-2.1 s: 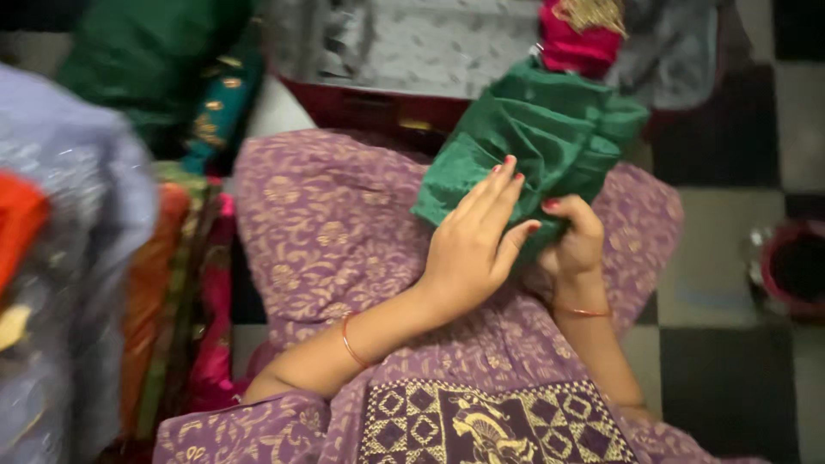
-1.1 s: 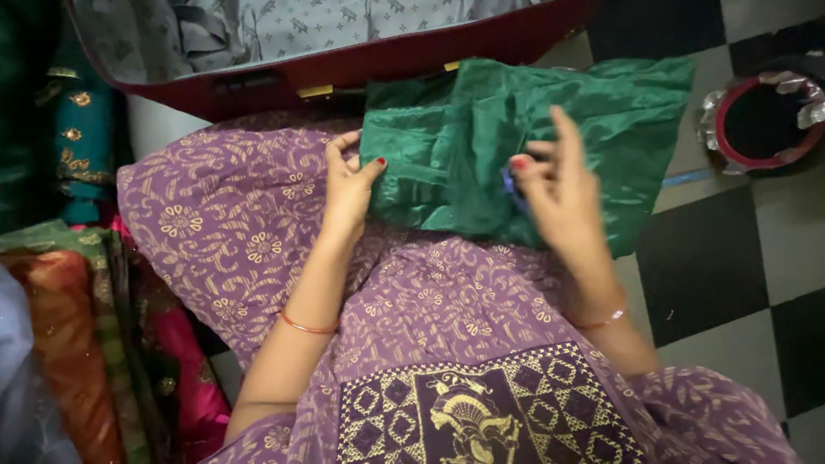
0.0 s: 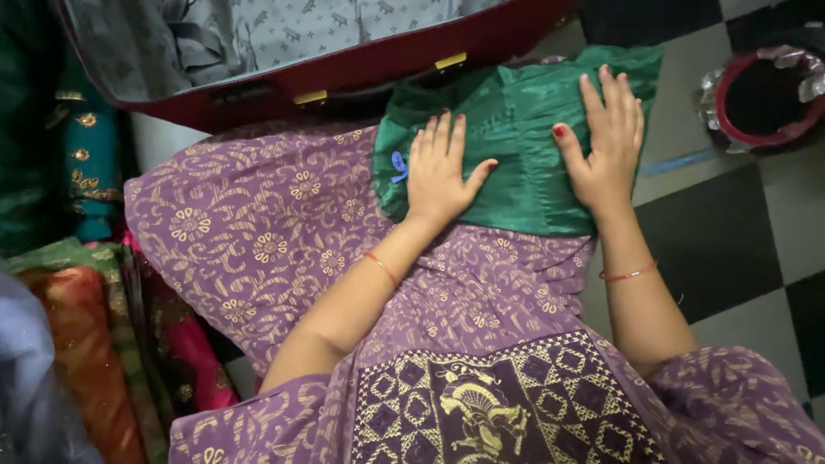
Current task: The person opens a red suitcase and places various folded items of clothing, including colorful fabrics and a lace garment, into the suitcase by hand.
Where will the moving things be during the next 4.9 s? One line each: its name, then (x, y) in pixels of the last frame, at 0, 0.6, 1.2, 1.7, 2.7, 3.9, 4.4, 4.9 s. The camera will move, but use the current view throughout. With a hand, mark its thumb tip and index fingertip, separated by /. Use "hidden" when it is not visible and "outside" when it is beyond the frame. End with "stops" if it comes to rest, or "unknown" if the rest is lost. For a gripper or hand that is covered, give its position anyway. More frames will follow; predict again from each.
small green satin garment: (516, 144) (530, 148) (616, 135) (777, 98) (533, 146) (531, 147) (527, 147) (539, 143)
left hand: (494, 162)/(457, 115) (439, 138)/(397, 110) (459, 139)/(436, 99) (483, 146)/(480, 112) (428, 138)/(429, 137) (435, 153)/(434, 137) (434, 145)/(433, 136) (411, 128)/(416, 127)
right hand: (558, 127)/(586, 78) (643, 126)/(638, 109) (700, 132)/(696, 109) (679, 120)/(699, 68) (549, 112)/(567, 75) (613, 106)/(627, 40) (651, 72)/(672, 32) (441, 160)/(456, 104)

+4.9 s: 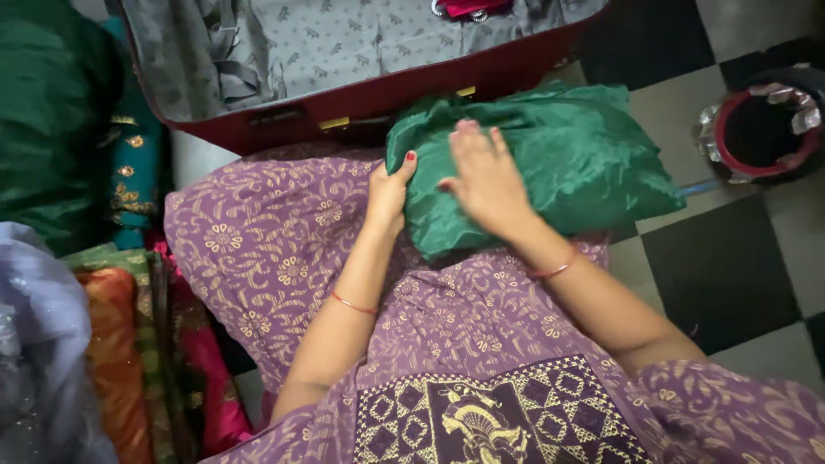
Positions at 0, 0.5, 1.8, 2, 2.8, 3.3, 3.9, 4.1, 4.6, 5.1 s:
small green satin garment: (535, 165) (516, 171) (476, 118) (587, 176) (569, 188) (527, 167) (581, 165) (576, 166) (582, 173) (595, 169)
left hand: (415, 153)/(420, 152) (410, 154)/(415, 155) (582, 102)/(570, 67) (667, 187)/(631, 139) (454, 159)/(450, 137) (437, 120)/(448, 57) (632, 240)/(668, 209) (594, 230)/(622, 189) (573, 266)/(586, 247) (579, 175)/(592, 123)
right hand: (442, 182)/(455, 131) (569, 128)/(571, 107) (668, 129)/(587, 113) (745, 159)/(681, 129) (675, 199)/(669, 183) (630, 184)/(629, 157) (678, 198)/(685, 168) (641, 199)/(662, 152) (570, 150)/(553, 130) (518, 189)/(535, 141)

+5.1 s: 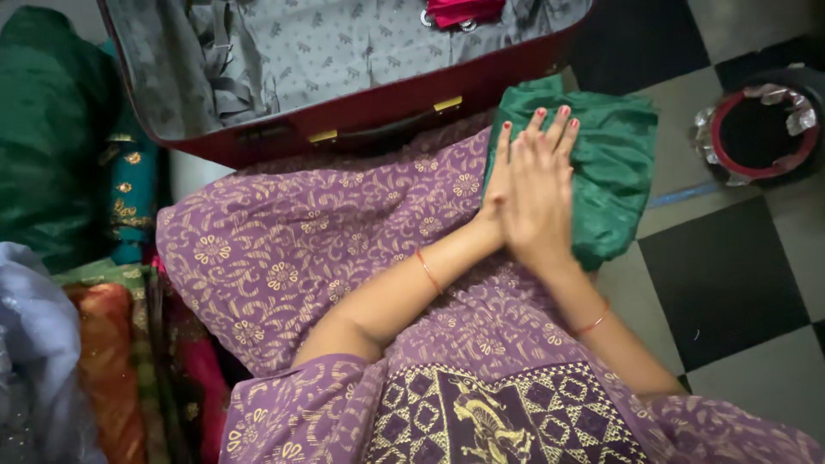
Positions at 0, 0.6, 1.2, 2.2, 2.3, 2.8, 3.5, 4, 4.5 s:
small green satin garment: (577, 168) (553, 176) (563, 175) outside outside outside (256, 14) stops
left hand: (564, 175)/(574, 123) (536, 158)/(525, 116) (494, 167)/(489, 148) (320, 78)/(314, 100) (327, 77)/(321, 96) (328, 75)/(326, 97) (279, 51)/(290, 57) (10, 113)/(61, 119) (10, 146)/(68, 141)
right hand: (502, 188)/(518, 142) (593, 167)/(617, 141) (614, 182)/(598, 176) outside outside outside (297, 12)/outside (376, 71)/(390, 68) (377, 71)/(389, 70)

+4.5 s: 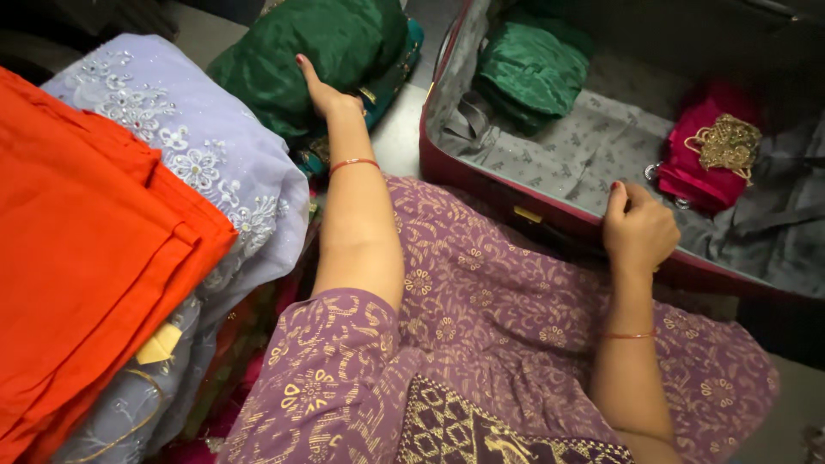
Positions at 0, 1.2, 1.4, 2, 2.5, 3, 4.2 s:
dark green garment with gold embroidery: (309, 58) (664, 168) (705, 231) (669, 238) (773, 377) (746, 370) (723, 374)
left hand: (299, 52)/(323, 67) (549, 201)/(554, 174) (542, 251)/(563, 235) (553, 237)/(589, 237) (608, 236)/(636, 243) (633, 237)/(651, 257) outside/(713, 372)
right hand: (619, 183)/(623, 186) (805, 254)/(723, 192) outside/(765, 195) (705, 295)/(766, 274) outside outside outside

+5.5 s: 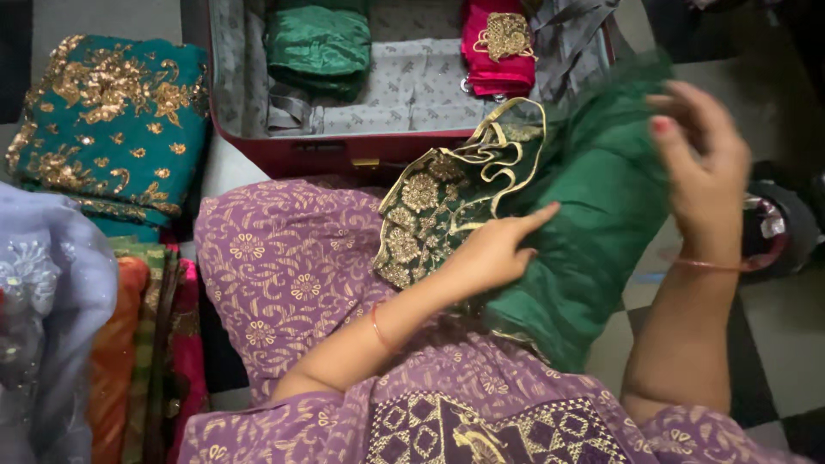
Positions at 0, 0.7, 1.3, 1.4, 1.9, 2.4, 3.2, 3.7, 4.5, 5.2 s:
dark green garment with gold embroidery: (561, 226) (621, 232) (564, 205) (555, 202) (554, 203) (550, 199) (556, 217) (552, 213) (421, 104) (404, 37)
left hand: (531, 256)/(556, 201) (636, 288)/(606, 209) (542, 149)/(545, 149) (542, 162)/(530, 136) (567, 270)/(558, 218) (542, 320)/(573, 299) (546, 195)/(549, 184) (517, 195)/(522, 177) (364, 85)/(361, 70) (377, 50)/(374, 41)
right hand: (652, 131)/(669, 97) (723, 247)/(734, 200) (557, 206)/(612, 137) (546, 182)/(597, 129) (518, 206)/(502, 183) (579, 135)/(580, 99) (668, 109)/(660, 82) (706, 56)/(598, 61) (586, 214)/(516, 168) (497, 42)/(495, 23)

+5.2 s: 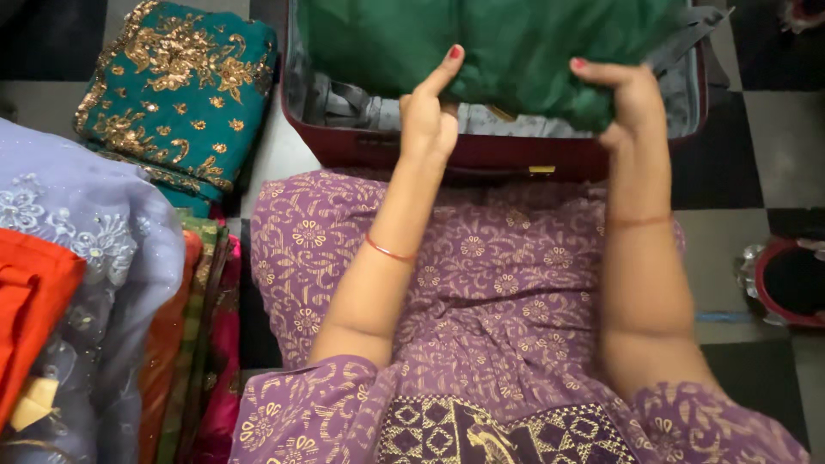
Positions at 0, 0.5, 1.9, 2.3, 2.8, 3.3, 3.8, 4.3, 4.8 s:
dark green garment with gold embroidery: (490, 52) (443, 76) (432, 118) (424, 116) (429, 119) (429, 122) (431, 125) (423, 125) (423, 125)
left hand: (456, 59)/(453, 50) (443, 89)/(440, 91) (405, 150)/(397, 93) (386, 149)/(385, 90) (386, 143)/(375, 91) (402, 91)/(392, 64) (410, 165)/(426, 123) (416, 122)/(410, 101) (182, 268)/(173, 251)
right hand: (580, 69)/(579, 50) (522, 92)/(521, 92) (431, 157)/(405, 91) (436, 161)/(412, 93) (517, 165)/(515, 114) (506, 112)/(496, 79) (466, 172)/(438, 126) (460, 151)/(453, 111) (483, 138)/(487, 140)

